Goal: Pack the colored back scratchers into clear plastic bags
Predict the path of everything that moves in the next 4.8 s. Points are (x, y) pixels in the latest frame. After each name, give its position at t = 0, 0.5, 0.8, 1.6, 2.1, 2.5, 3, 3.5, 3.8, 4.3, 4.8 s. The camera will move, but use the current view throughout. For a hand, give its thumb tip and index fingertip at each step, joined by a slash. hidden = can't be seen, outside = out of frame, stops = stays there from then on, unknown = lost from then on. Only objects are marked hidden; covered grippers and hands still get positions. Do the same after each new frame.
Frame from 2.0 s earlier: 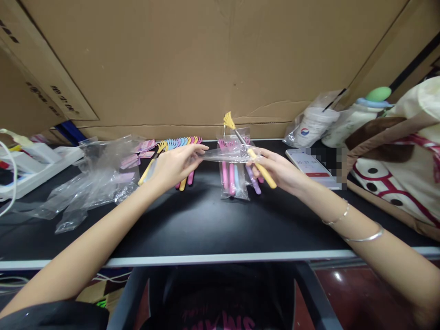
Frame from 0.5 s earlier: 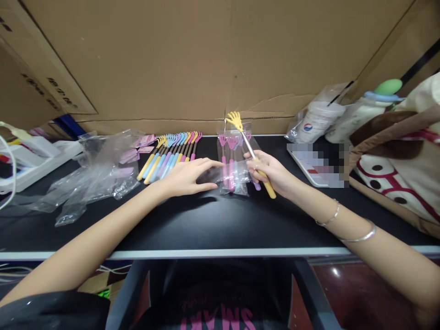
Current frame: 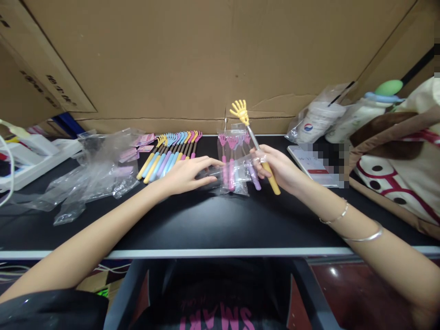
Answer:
yellow back scratcher: (258, 148) (276, 124) (250, 169) (257, 171) (248, 172) (246, 173) (245, 172) (245, 171) (241, 171) (235, 170) (229, 168)
left hand: (216, 178)/(222, 166) (214, 175)/(219, 169) (212, 173)/(217, 167) (212, 172)/(216, 165) (218, 182)/(220, 169) (214, 173)/(220, 171) (212, 167)/(219, 164) (212, 171)/(217, 165) (209, 169)/(215, 163) stops
right hand: (252, 153)/(253, 154) (277, 134)/(273, 141) (261, 175)/(262, 177) (262, 175)/(265, 177) (253, 176)/(259, 175) (249, 175)/(249, 173) (249, 173)/(249, 169) (249, 173)/(250, 170) (251, 174)/(252, 170) (253, 171)/(253, 170) (249, 170)/(249, 167)

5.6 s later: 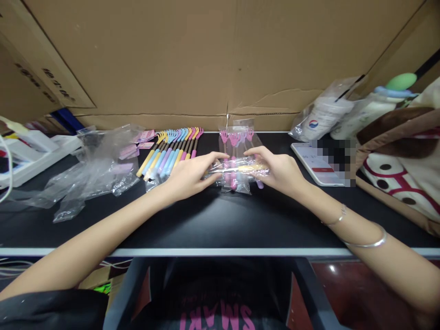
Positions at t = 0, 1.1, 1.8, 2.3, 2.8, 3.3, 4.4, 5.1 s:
yellow back scratcher: (227, 171) (228, 166) (225, 165) (224, 166) (225, 166) (227, 164) (220, 161) (221, 163)
left hand: (220, 173)/(225, 156) (213, 168)/(215, 167) (212, 162)/(212, 163) (218, 169)/(217, 158) (215, 172)/(214, 168) (214, 170)/(209, 170) (217, 166)/(209, 171) (218, 168)/(212, 171)
right hand: (250, 170)/(247, 154) (252, 167)/(255, 162) (253, 167)/(257, 162) (248, 167)/(258, 149) (252, 164)/(257, 163) (254, 162)/(260, 159) (286, 123)/(261, 140) (268, 139)/(263, 146)

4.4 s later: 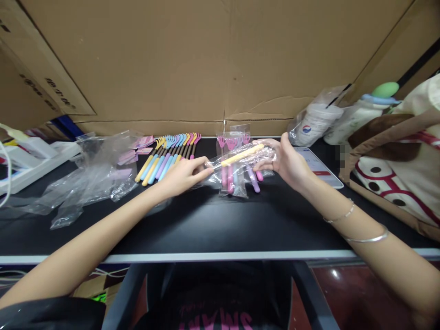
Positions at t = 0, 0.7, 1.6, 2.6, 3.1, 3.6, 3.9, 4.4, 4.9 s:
yellow back scratcher: (217, 166) (218, 167) (217, 168) (216, 167) (219, 167) (216, 160) (226, 160) (231, 168) (229, 171)
clear plastic bag: (219, 168) (218, 170) (219, 169) (218, 169) (219, 170) (216, 162) (226, 160) (232, 163) (231, 164)
left hand: (214, 170)/(207, 175) (215, 172)/(210, 175) (217, 176)/(206, 175) (215, 174)/(208, 172) (215, 173)/(210, 173) (213, 160)/(214, 159) (226, 152)/(225, 153) (230, 161)/(234, 160) (237, 194)/(227, 186)
right hand: (278, 129)/(256, 145) (262, 144)/(258, 151) (263, 144)/(261, 153) (261, 150)/(255, 144) (252, 160)/(251, 162) (256, 163)/(256, 166) (247, 180)/(250, 181) (235, 191)/(235, 192) (234, 189)/(238, 191)

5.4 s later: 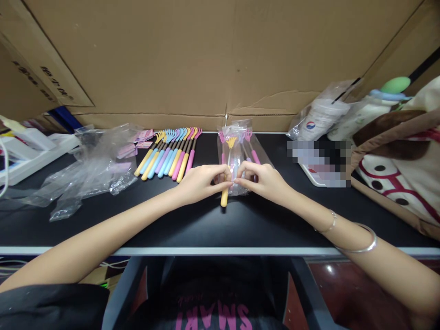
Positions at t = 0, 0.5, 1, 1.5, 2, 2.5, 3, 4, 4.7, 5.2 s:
yellow back scratcher: (228, 166) (227, 166) (229, 167) (230, 163) (231, 153) (241, 164) (235, 173) (212, 162) (214, 160) (218, 156)
clear plastic bag: (230, 159) (229, 158) (232, 159) (235, 154) (237, 143) (248, 140) (239, 146) (204, 143) (210, 148) (216, 147)
left hand: (232, 185)/(226, 184) (232, 181)/(228, 178) (230, 180)/(229, 180) (225, 169)/(222, 174) (222, 168)/(218, 176) (236, 183)/(233, 167) (237, 179)/(227, 153) (227, 159)/(223, 151) (235, 171)/(225, 169) (234, 177)/(230, 172)
right hand: (234, 181)/(241, 181) (235, 180)/(243, 174) (236, 179)/(240, 170) (240, 170)/(247, 160) (245, 161)/(243, 155) (239, 172)/(246, 160) (238, 172)/(244, 155) (230, 221)/(214, 201) (230, 205)/(221, 192) (229, 198)/(225, 187)

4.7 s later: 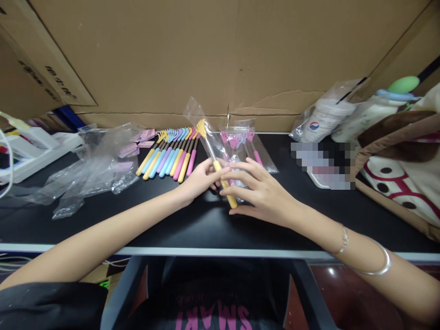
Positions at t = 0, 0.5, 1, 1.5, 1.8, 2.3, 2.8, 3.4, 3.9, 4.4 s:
left hand: (236, 172)/(226, 169) (236, 178)/(231, 173) (234, 170)/(232, 172) (228, 163)/(227, 166) (228, 166)/(229, 167) (228, 171)/(228, 171) (232, 171)/(233, 170) (234, 167)/(228, 169) (235, 170)/(229, 173) (239, 178)/(232, 174)
right hand: (231, 206)/(222, 193) (231, 199)/(227, 188) (230, 201)/(228, 185) (253, 176)/(234, 172) (239, 190)/(231, 184) (240, 184)/(241, 188) (241, 179)/(243, 184) (237, 188)/(239, 188) (238, 185)/(235, 187) (231, 191)/(231, 195)

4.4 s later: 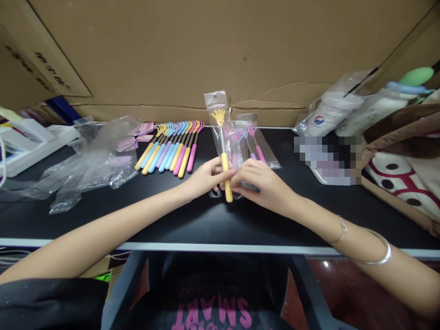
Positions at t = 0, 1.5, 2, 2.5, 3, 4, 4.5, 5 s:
yellow back scratcher: (224, 154) (229, 153) (232, 153) (229, 150) (231, 150) (234, 152) (230, 155) (232, 157)
clear plastic bag: (223, 143) (229, 136) (232, 135) (231, 132) (234, 130) (238, 130) (231, 139) (234, 144)
left hand: (241, 173)/(234, 169) (240, 176)/(240, 169) (240, 191)/(243, 167) (239, 182)/(244, 165) (241, 182)/(243, 166) (242, 185)/(244, 169) (241, 180)/(239, 169) (243, 183)/(240, 172)
right hand: (233, 187)/(233, 190) (239, 179)/(231, 183) (240, 179)/(238, 175) (240, 175)/(249, 159) (239, 178)/(244, 165) (237, 181)/(243, 170) (240, 175)/(246, 169) (236, 178)/(233, 180)

